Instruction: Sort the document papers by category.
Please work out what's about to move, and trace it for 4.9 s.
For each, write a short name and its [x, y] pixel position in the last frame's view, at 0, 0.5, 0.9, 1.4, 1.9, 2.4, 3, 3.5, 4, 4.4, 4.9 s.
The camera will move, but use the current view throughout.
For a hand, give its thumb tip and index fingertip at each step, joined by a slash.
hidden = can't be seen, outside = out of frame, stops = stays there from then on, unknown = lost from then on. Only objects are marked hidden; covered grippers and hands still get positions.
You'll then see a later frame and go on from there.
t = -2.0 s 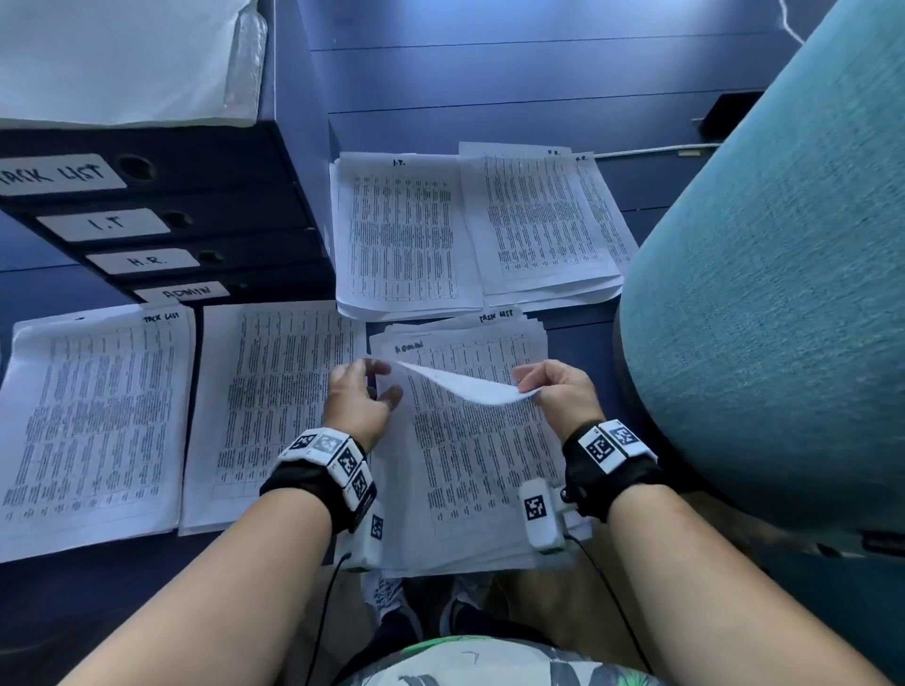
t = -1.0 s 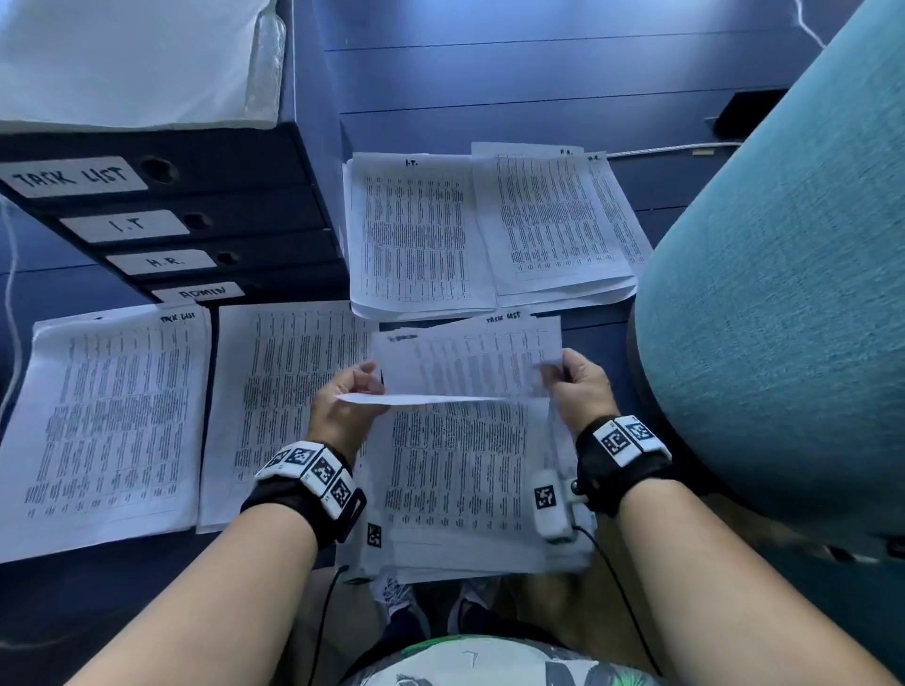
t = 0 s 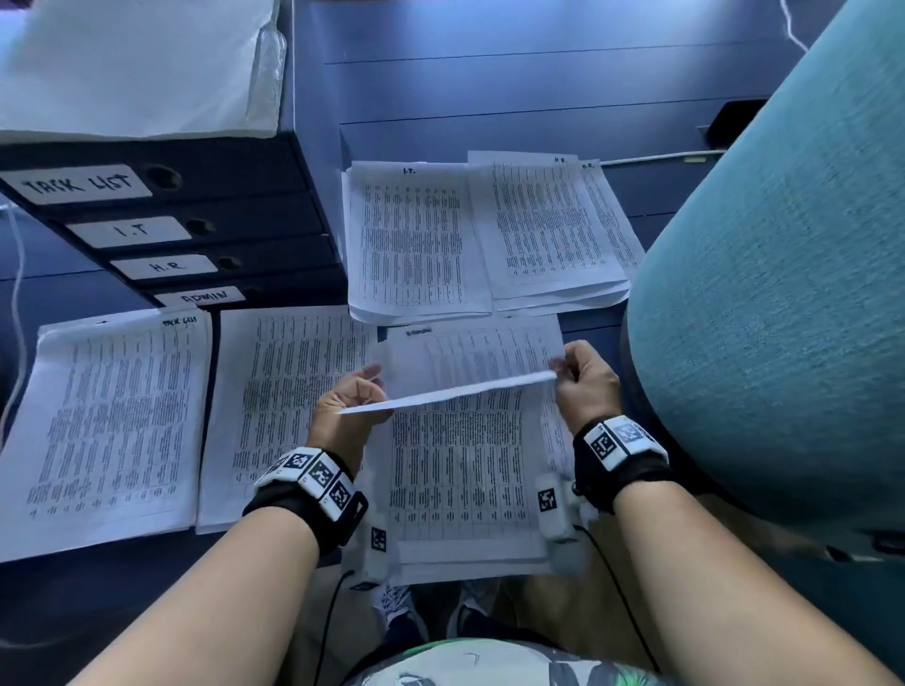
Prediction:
bunch of printed sheets marked Admin: [458, 460] [454, 476] [458, 471] [453, 479] [450, 479] [452, 462] [458, 448] [482, 493] [493, 489] [496, 491] [492, 461]
left hand: [393, 413]/[389, 403] [386, 414]/[373, 395] [397, 418]/[387, 410] [378, 408]/[368, 392] [386, 422]/[381, 408] [392, 411]/[379, 401] [384, 408]/[375, 373] [393, 368]/[379, 348] [415, 373]/[393, 352] [412, 359]/[401, 348] [379, 374]/[384, 365]
right hand: [557, 362]/[555, 370] [533, 397]/[552, 371] [558, 378]/[558, 379] [539, 379]/[546, 371] [550, 372]/[552, 374] [553, 360]/[550, 363] [520, 390]/[523, 360] [529, 406]/[524, 408] [543, 392]/[539, 390] [539, 397]/[527, 389] [542, 375]/[544, 374]

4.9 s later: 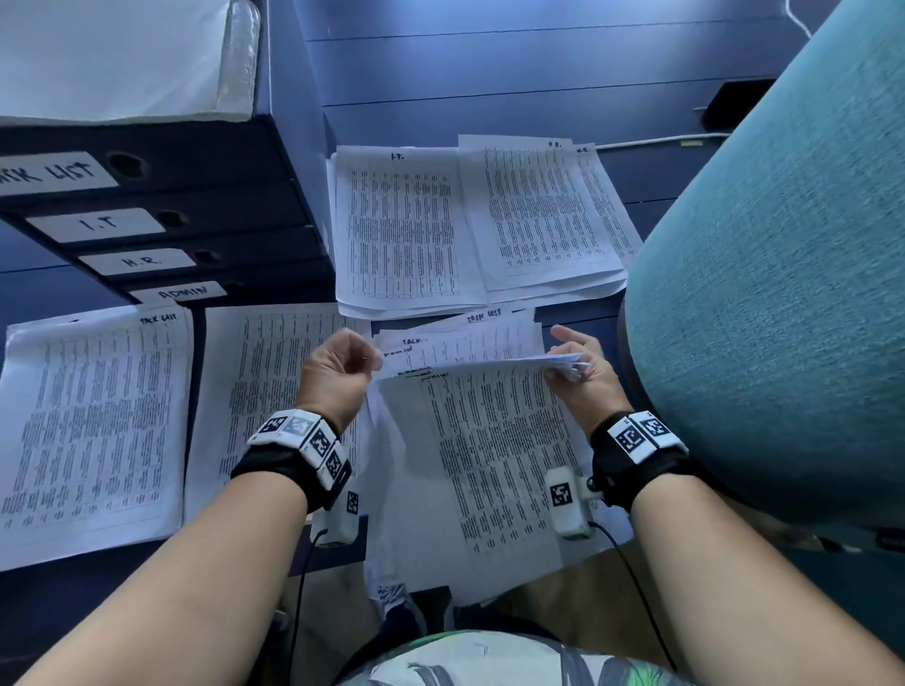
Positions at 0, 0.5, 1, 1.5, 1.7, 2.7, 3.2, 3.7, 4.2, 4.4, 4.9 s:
bunch of printed sheets marked Admin: [488, 460] [488, 465] [490, 466] [489, 459] [488, 456] [396, 340] [304, 341] [262, 415] [242, 429] [239, 428] [253, 418]
left hand: [370, 371]/[375, 362] [386, 376]/[387, 347] [378, 371]/[379, 359] [361, 347]/[367, 344] [359, 343]/[369, 343] [315, 347]/[296, 334] [207, 369]/[199, 340] [178, 432]/[162, 369] [135, 465]/[160, 410] [134, 465]/[161, 412] [149, 448]/[179, 398]
right hand: [538, 370]/[540, 369] [543, 389]/[534, 349] [537, 372]/[537, 367] [549, 372]/[549, 346] [548, 373]/[543, 353] [475, 330]/[476, 304] [397, 358]/[398, 328] [343, 419]/[344, 350] [318, 454]/[310, 388] [316, 448]/[312, 389] [324, 441]/[312, 387]

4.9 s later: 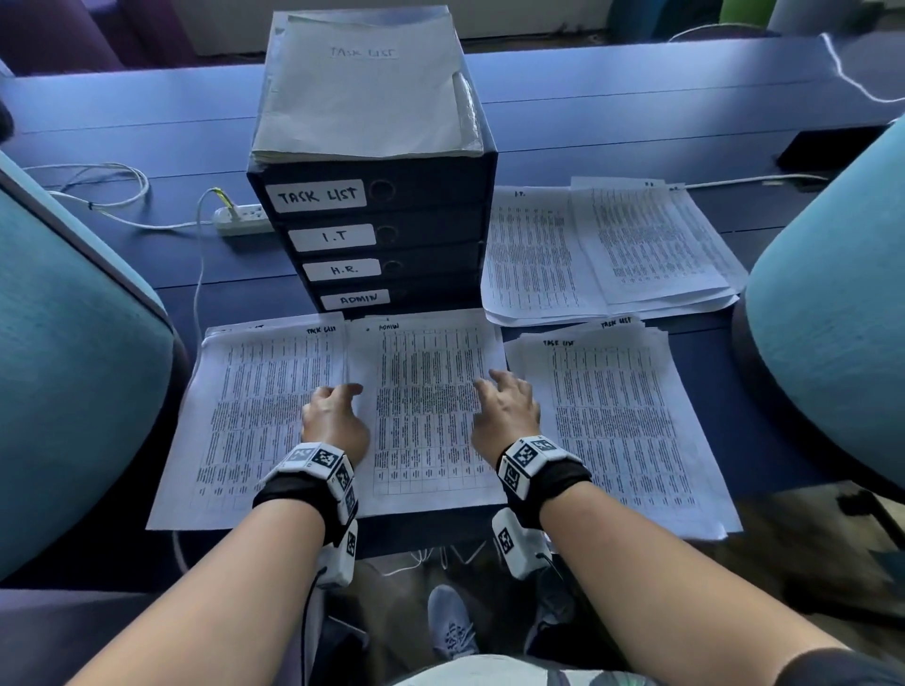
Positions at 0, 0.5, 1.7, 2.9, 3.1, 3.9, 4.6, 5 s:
printed sheet marked Task List: [615, 424] [615, 424] [613, 426] [642, 450] [621, 427] [485, 381] [332, 402] [297, 407]
left hand: [341, 423]/[358, 385] [451, 396]/[460, 383] [544, 378]/[541, 372] [538, 386]/[524, 369] [525, 360]/[520, 369] [425, 391]/[412, 379] [297, 447]/[299, 403] [322, 467]/[328, 429]
right hand: [490, 422]/[475, 376] [563, 399]/[549, 381] [635, 403]/[620, 375] [647, 360]/[649, 368] [648, 349]/[653, 356] [520, 306]/[527, 269] [401, 418]/[375, 384] [414, 450]/[394, 403]

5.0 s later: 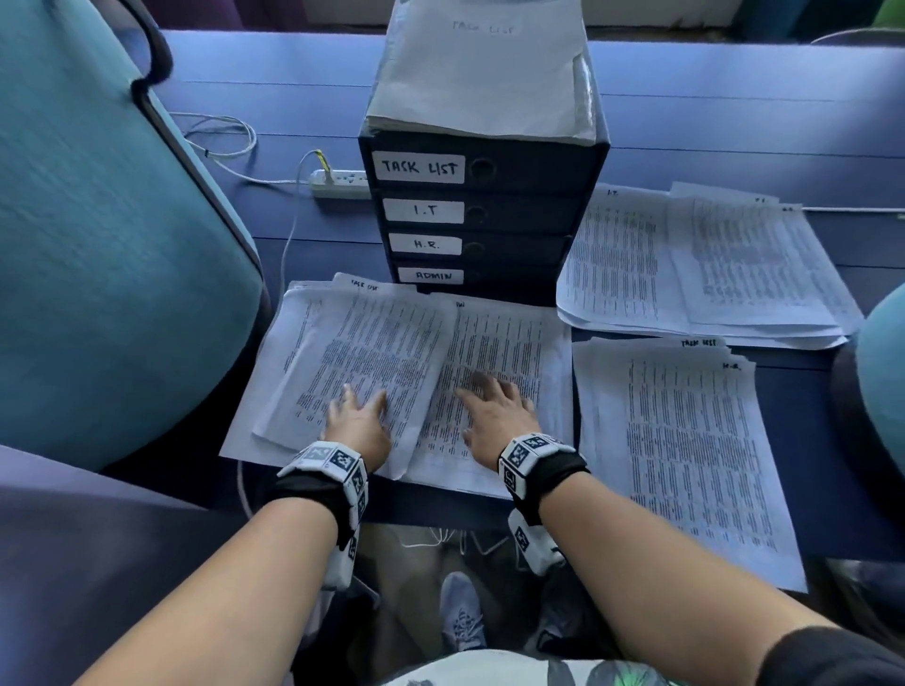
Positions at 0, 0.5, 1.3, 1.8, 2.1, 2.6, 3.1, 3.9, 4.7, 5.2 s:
printed sheet marked Task List: [362, 371] [351, 371] [341, 369] stops
printed sheets marked H.R.: [686, 450] [686, 450] [686, 450] [686, 450] [686, 450] [696, 428] [684, 429] [669, 310] [769, 280] [766, 260]
left hand: [376, 431]/[386, 397] [392, 425]/[377, 390] [525, 406]/[520, 398] [599, 404]/[596, 386] [601, 398]/[594, 381] [609, 393]/[611, 382] [566, 360]/[576, 364] [611, 366]/[602, 352] [600, 396]/[610, 346] [596, 402]/[606, 346]
right hand: [466, 434]/[454, 384] [473, 435]/[460, 386] [614, 410]/[602, 400] [737, 421]/[725, 407] [741, 424]/[741, 406] [737, 393]/[761, 368] [745, 392]/[743, 391] [744, 351]/[753, 335] [802, 340]/[803, 339] [750, 344]/[757, 318]

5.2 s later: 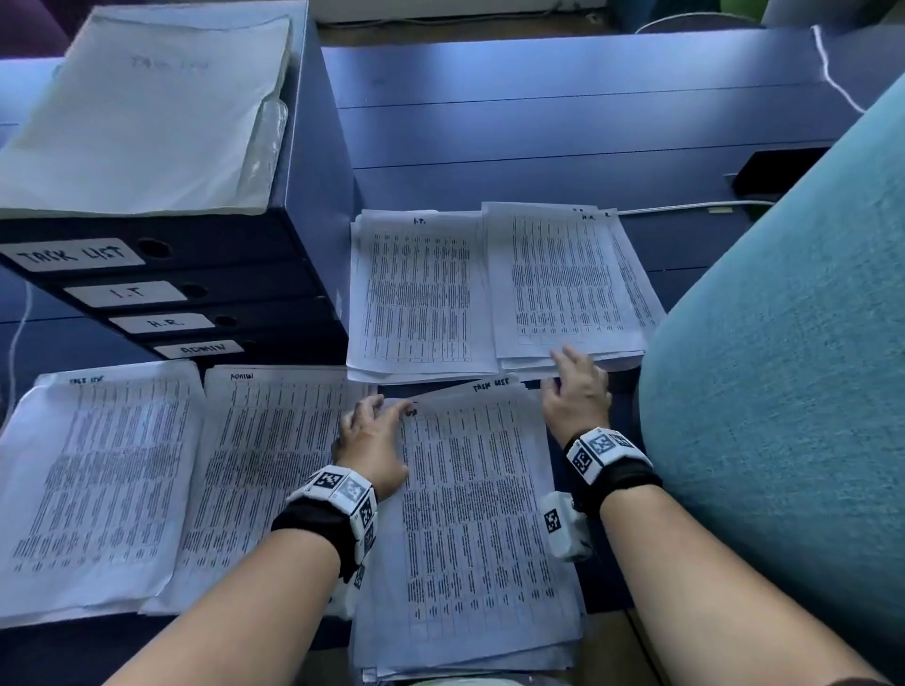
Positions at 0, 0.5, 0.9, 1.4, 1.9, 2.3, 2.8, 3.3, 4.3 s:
printed sheet marked Task List: [467, 509] [467, 509] [454, 521] [450, 520] [460, 538] [464, 511] [401, 482] [260, 474] [104, 481]
left hand: [399, 465]/[408, 398] [394, 468]/[361, 395] [378, 469]/[360, 406] [354, 445]/[360, 445] [357, 453]/[366, 433] [370, 436]/[372, 438] [337, 469]/[311, 442] [194, 499]/[162, 462] [116, 555]/[112, 505]
right hand: [550, 378]/[558, 346] [543, 405]/[533, 393] [520, 447]/[517, 418] [512, 439]/[517, 427] [518, 458]/[516, 456] [521, 433]/[521, 434] [459, 404]/[460, 405] [339, 461]/[361, 399] [183, 549]/[174, 488]

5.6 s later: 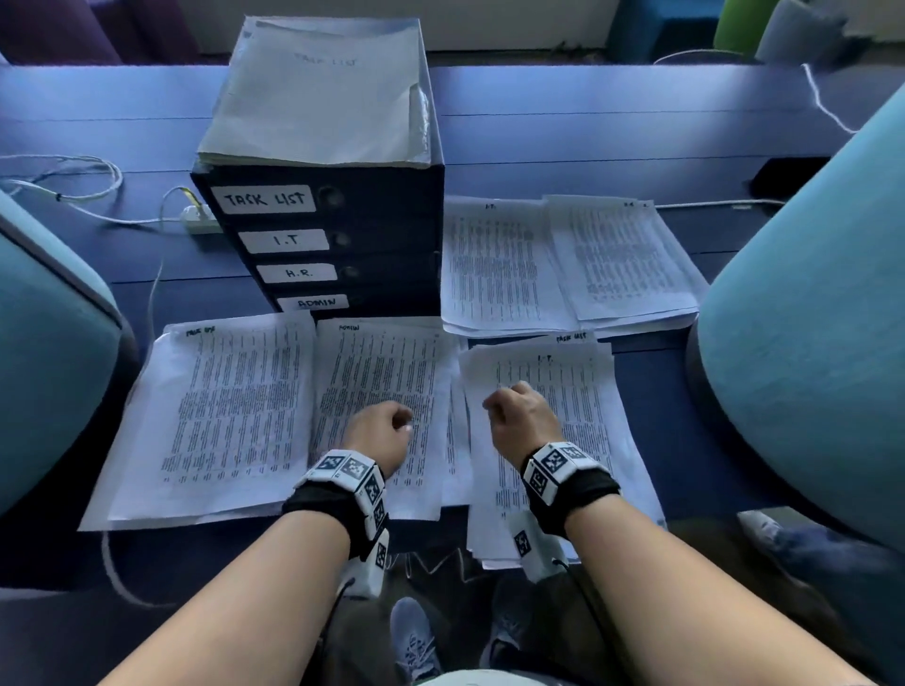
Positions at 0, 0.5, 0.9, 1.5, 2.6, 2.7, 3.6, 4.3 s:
printed sheet marked I.T.: [559, 436] [559, 436] [561, 447] [531, 373] [508, 252] [508, 254] [503, 260] [503, 260]
left hand: [408, 421]/[409, 410] [480, 411]/[469, 391] [489, 413]/[473, 407] [446, 361]/[445, 364] [446, 330]/[449, 295] [450, 329]/[450, 290] [484, 360]/[476, 355] [472, 351]/[478, 349]
right hand: [495, 404]/[486, 405] [589, 419]/[579, 400] [582, 418]/[569, 396] [577, 381]/[589, 348] [582, 339]/[575, 309] [583, 344]/[573, 315] [586, 382]/[577, 359] [585, 373]/[598, 336]

